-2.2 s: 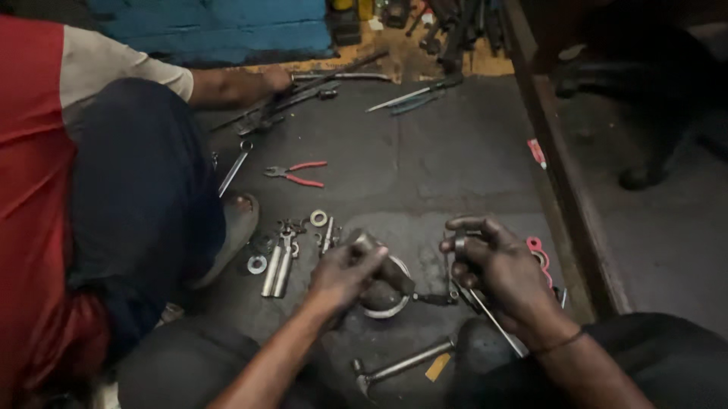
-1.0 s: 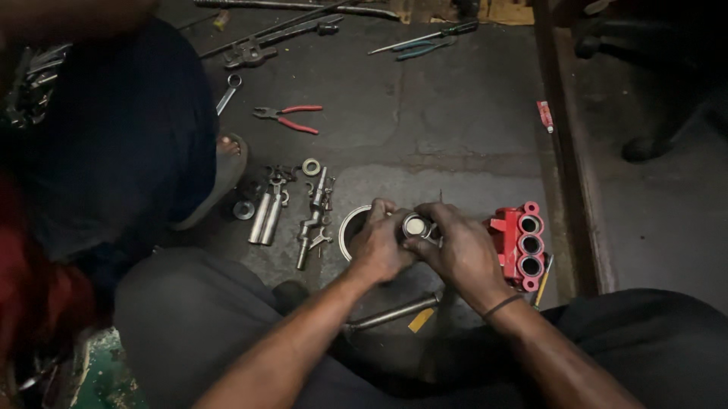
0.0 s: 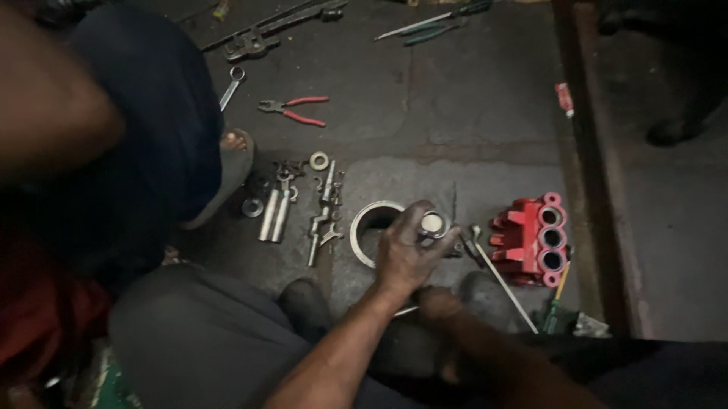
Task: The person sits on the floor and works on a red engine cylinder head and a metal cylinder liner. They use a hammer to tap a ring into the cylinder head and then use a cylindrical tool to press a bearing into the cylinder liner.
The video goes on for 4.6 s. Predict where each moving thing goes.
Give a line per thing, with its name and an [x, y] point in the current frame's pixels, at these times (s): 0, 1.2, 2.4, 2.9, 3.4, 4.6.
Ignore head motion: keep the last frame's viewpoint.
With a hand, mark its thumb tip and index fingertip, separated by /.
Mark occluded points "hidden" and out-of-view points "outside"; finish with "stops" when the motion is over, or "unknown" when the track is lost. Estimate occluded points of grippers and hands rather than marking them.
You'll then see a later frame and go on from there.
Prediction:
steel claw hammer: [407, 310] [548, 248] [494, 242] [496, 239] [493, 239] [489, 239]
right hand: [413, 299]/[414, 294] [516, 256]/[527, 255] [480, 262]/[502, 246] [483, 253]/[494, 232] [489, 249]/[497, 232] [486, 259]/[513, 244]

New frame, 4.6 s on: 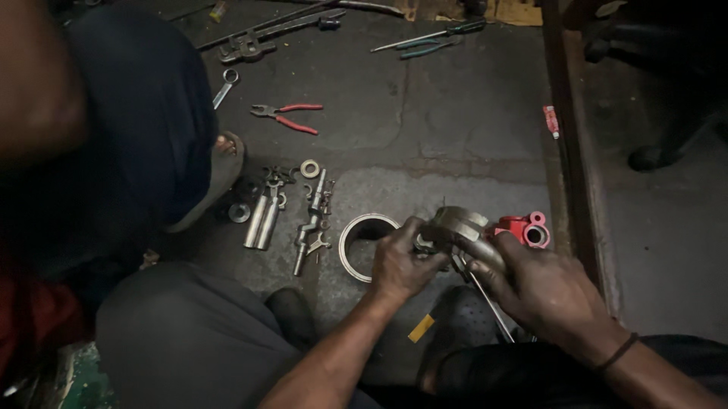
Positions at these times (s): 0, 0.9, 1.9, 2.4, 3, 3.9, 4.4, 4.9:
steel claw hammer: [482, 250] [485, 252] [484, 250] [485, 265] [463, 251] [453, 261] [458, 258] [457, 252]
left hand: [449, 247]/[430, 226] [449, 250]/[433, 218] [447, 240]/[432, 226] [452, 257]/[437, 229] [451, 234]/[428, 192] [447, 238]/[428, 211] [435, 242]/[424, 207] [433, 247]/[421, 204]
right hand: [477, 268]/[501, 254] [474, 271]/[485, 240] [480, 269]/[488, 249] [446, 228]/[450, 192] [469, 293]/[480, 240] [459, 298]/[460, 242] [460, 289]/[461, 238] [462, 287]/[465, 237]

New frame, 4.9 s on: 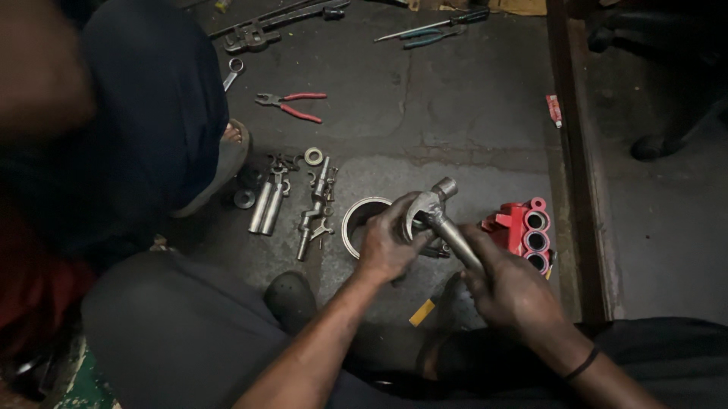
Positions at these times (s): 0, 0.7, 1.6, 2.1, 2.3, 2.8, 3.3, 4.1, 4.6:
steel claw hammer: [455, 241] [463, 239] [471, 254] [450, 221] [448, 217] [445, 218] [446, 215] [460, 206] [454, 226]
solid steel cylindrical tool: hidden hidden [412, 221] [419, 226] [418, 225] [416, 229] [422, 226] [426, 226] [400, 246]
small metal bearing ring: hidden hidden [413, 221] [422, 223] [421, 222] [420, 228] [422, 226] [426, 225] [401, 247]
left hand: [431, 236]/[420, 194] [439, 230]/[424, 197] [430, 233]/[411, 199] [435, 239]/[423, 197] [429, 244]/[420, 196] [424, 242]/[416, 210] [433, 246]/[429, 216] [415, 215]/[422, 216] [395, 209]/[391, 228]
right hand: [460, 274]/[463, 226] [466, 265]/[472, 221] [453, 256]/[463, 253] [427, 218]/[432, 220] [421, 218]/[428, 218] [421, 223]/[434, 217] [425, 222]/[441, 206] [446, 203]/[450, 219] [427, 225]/[445, 229]

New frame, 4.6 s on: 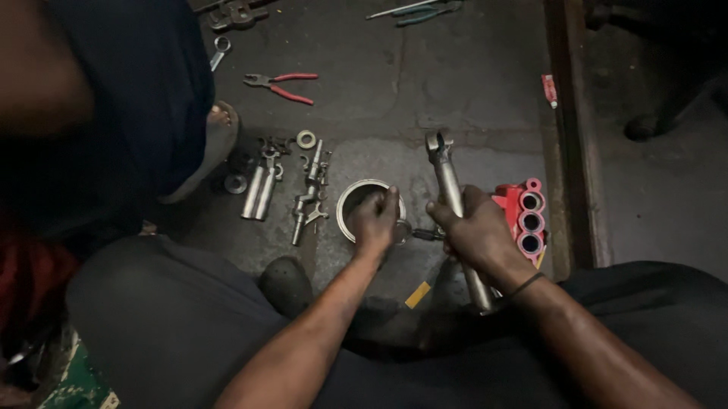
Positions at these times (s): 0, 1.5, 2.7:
steel claw hammer: [454, 204] [465, 246] [453, 244]
solid steel cylindrical tool: [399, 228] [425, 212] [425, 206]
small metal bearing ring: [400, 229] [426, 212] [427, 206]
left hand: [394, 191]/[390, 211] [417, 186]/[434, 198] [416, 186]/[431, 191]
right hand: [426, 205]/[444, 209] [471, 260]/[458, 267] [449, 265]/[444, 275]

